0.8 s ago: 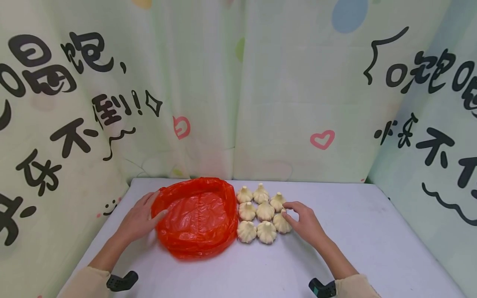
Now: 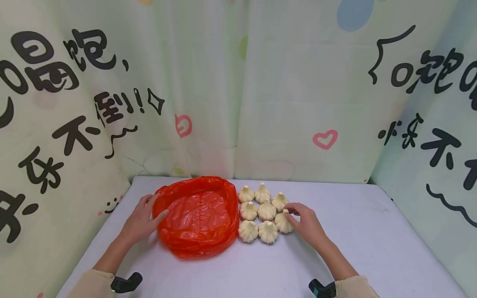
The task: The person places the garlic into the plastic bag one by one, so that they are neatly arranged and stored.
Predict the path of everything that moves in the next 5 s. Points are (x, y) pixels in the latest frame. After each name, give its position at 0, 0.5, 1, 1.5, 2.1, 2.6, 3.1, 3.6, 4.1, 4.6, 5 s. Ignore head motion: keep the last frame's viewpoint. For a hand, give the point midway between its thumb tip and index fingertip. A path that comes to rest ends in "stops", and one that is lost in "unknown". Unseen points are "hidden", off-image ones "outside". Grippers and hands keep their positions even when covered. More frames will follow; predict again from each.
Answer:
white garlic bulb: (284, 222) (285, 222) (287, 217) (287, 207) (285, 205) (279, 203) (269, 201) (254, 200) (241, 201) (232, 202) (224, 202)
right hand: (290, 211) (290, 211) (295, 206) (296, 197) (293, 194) (288, 191) (278, 190) (264, 189) (250, 190) (241, 191) (233, 192)

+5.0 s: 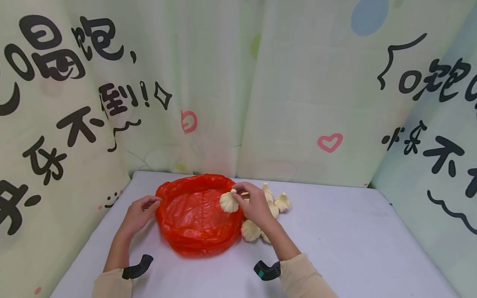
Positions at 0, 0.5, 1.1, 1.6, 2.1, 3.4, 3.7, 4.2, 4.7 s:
white garlic bulb: (230, 201) (224, 204) (223, 208) (222, 210) stops
right hand: (238, 190) (233, 194) (231, 198) (230, 200) (229, 201) (231, 200) (234, 198) (241, 196) (248, 197)

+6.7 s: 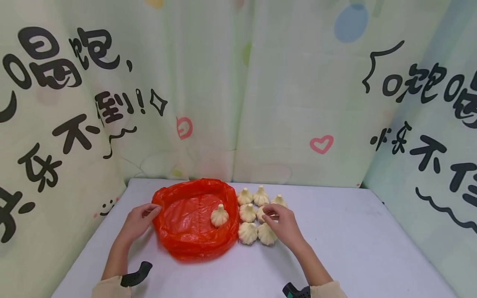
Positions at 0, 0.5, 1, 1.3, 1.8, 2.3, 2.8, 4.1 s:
white garlic bulb: (267, 234) (267, 234) (267, 234) (268, 233) (269, 232) (270, 230) (270, 225) (262, 209)
right hand: (268, 213) (274, 217) (273, 221) (273, 223) (276, 224) (276, 221) (277, 217) (268, 200)

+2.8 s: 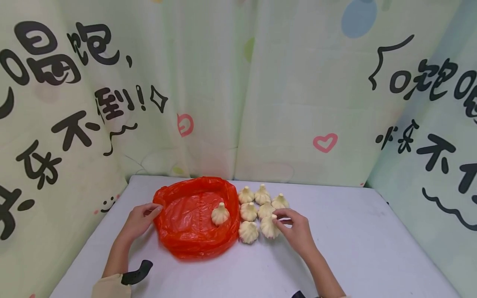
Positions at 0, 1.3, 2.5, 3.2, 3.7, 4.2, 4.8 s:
white garlic bulb: (271, 227) (261, 210) (249, 201) (240, 197) (236, 193) (229, 192) (222, 191)
right hand: (279, 216) (269, 200) (258, 191) (249, 185) (244, 183) (238, 182) (232, 182)

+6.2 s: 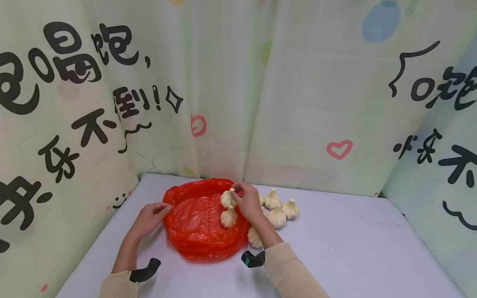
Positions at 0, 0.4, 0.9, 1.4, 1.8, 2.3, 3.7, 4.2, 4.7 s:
right hand: (237, 189) (237, 192) (237, 196) (236, 197) (238, 195) (243, 192) (255, 196) (258, 201) (263, 210)

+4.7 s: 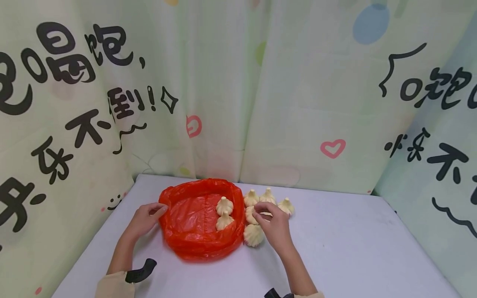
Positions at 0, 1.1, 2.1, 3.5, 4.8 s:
white garlic bulb: (253, 235) (253, 235) (254, 236) (253, 229) (248, 219)
right hand: (259, 208) (263, 222) (264, 226) (264, 219) (259, 209)

